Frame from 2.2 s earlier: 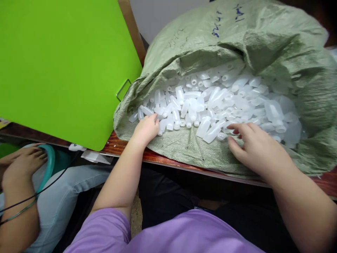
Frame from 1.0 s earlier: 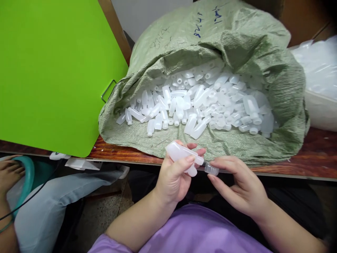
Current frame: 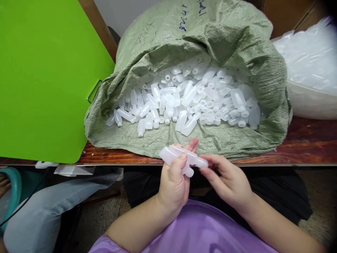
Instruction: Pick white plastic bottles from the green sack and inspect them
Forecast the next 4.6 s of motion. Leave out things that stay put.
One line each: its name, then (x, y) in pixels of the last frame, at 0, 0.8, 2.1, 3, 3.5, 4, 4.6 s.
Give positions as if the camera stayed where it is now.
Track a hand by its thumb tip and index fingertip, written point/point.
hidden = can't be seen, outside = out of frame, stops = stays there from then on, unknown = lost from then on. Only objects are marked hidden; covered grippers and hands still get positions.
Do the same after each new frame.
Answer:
bunch of white plastic bottles: (177, 157) (174, 159) (167, 148) (177, 152) (174, 150) (173, 151) (177, 155)
clear plastic cap: hidden hidden (214, 121) (195, 161) (190, 159) (188, 159) (193, 166)
left hand: (186, 153)/(183, 149) (181, 152)/(179, 150) (158, 137)/(165, 138) (166, 142)/(184, 146) (161, 143)/(178, 143) (161, 142)/(176, 142) (173, 148)/(185, 150)
right hand: (204, 168)/(199, 166) (196, 171)/(195, 159) (208, 121)/(212, 114) (196, 155)/(196, 165) (193, 161)/(191, 156) (187, 165)/(188, 154) (186, 168)/(195, 175)

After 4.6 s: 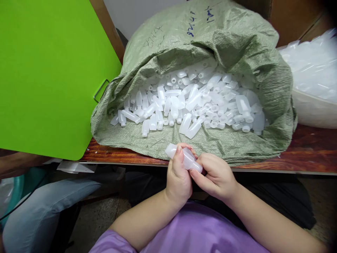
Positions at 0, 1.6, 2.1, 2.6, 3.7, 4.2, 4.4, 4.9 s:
bunch of white plastic bottles: hidden hidden hidden hidden (151, 112) (181, 138) (177, 138) (184, 146)
clear plastic cap: hidden (231, 127) (215, 144) (212, 147) (217, 143) (202, 147) (201, 147) (202, 155)
left hand: (179, 149)/(190, 152) (207, 204)/(207, 201) (158, 116)/(146, 119) (163, 120)/(147, 106) (156, 123)/(146, 101) (183, 145)/(183, 132) (187, 145)/(183, 131) (191, 143)/(187, 136)
right hand: (192, 169)/(199, 177) (224, 132)/(229, 123) (211, 148)/(210, 140) (209, 152)/(208, 145) (213, 149)/(214, 139) (201, 152)/(200, 143) (200, 152)/(199, 143) (203, 162)/(203, 161)

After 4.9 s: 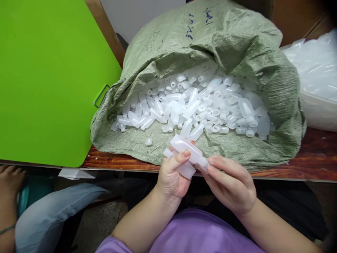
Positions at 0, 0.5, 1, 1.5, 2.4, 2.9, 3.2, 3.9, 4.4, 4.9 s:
bunch of white plastic bottles: (184, 155) (185, 154) (183, 153) (182, 151) (182, 150) (185, 163) (205, 185) (205, 194) (199, 194) (195, 192)
clear plastic cap: (203, 164) (206, 161) (201, 156) (197, 154) (197, 153) hidden hidden hidden hidden hidden
clear plastic cap: hidden hidden hidden hidden hidden hidden (240, 128) (228, 199) (218, 199) (211, 193)
left hand: (191, 152)/(187, 143) (190, 149)/(190, 143) (186, 144)/(187, 141) (182, 142)/(184, 140) (183, 143)/(185, 140) (200, 169)/(193, 157) (211, 196)/(209, 185) (215, 192)/(212, 187) (203, 181)/(204, 187) (197, 181)/(201, 186)
right hand: (205, 171)/(204, 171) (202, 166)/(207, 153) (202, 161)/(203, 151) (197, 158)/(199, 148) (194, 157)/(196, 154) (216, 148)/(213, 147) (241, 132)/(240, 127) (232, 207)/(226, 196) (226, 211)/(216, 201) (213, 192)/(212, 197)

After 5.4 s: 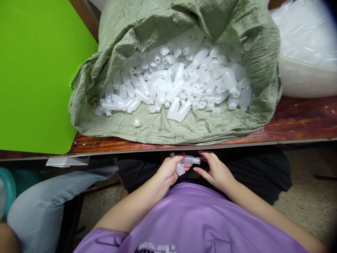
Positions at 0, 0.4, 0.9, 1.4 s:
bunch of white plastic bottles: (183, 164) (181, 166) (180, 177) (179, 171)
clear plastic cap: (197, 161) (195, 164) (193, 176) hidden
left hand: (184, 156)/(187, 157) (182, 159)/(185, 161) (184, 170)/(184, 171) (187, 157)/(184, 163)
right hand: (197, 165)/(196, 160) (194, 169)/(193, 168) (190, 178)/(196, 184) unknown

